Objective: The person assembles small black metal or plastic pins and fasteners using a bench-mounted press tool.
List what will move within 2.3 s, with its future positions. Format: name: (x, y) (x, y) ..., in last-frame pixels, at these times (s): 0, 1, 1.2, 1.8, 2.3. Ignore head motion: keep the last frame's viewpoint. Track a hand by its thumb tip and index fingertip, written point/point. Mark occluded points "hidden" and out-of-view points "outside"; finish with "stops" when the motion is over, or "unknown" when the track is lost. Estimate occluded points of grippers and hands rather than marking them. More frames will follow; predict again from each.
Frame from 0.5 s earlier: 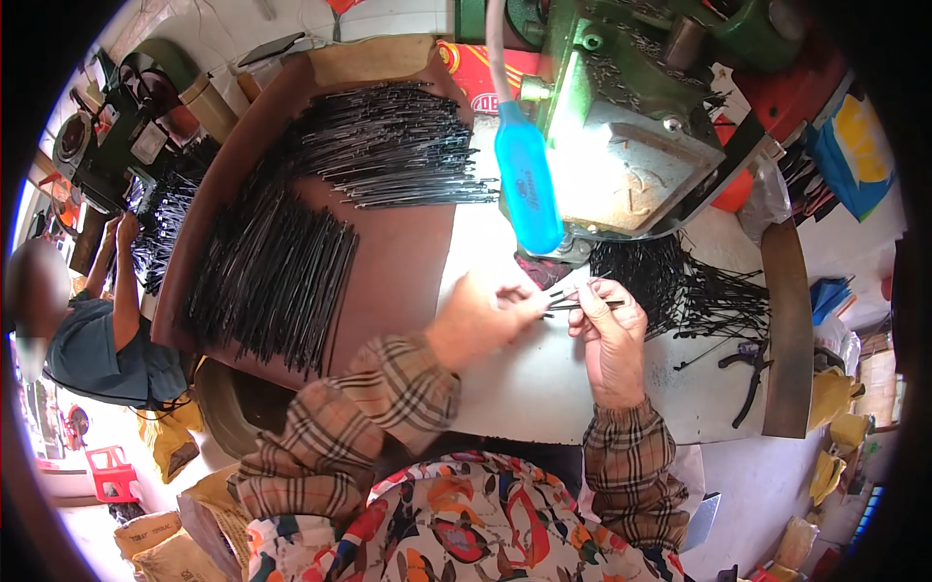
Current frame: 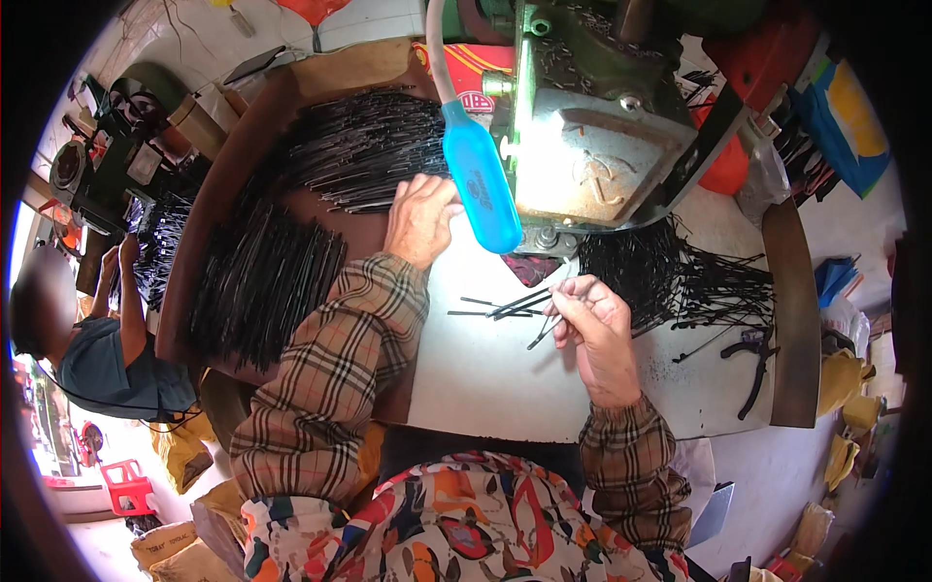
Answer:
short black strut: (555, 322) (553, 298) (554, 300) (566, 281) (566, 271)
long black metal rib: hidden (502, 294) (503, 298) (512, 287) (522, 263)
left hand: (457, 214)/(458, 205) (517, 283)/(521, 261) (521, 283)/(526, 262) (533, 272)/(533, 252) (538, 249)/(539, 232)
right hand: (564, 294)/(560, 296) (544, 275)/(534, 269) (545, 278)/(533, 272) (554, 261)/(542, 258) (554, 247)/(543, 248)

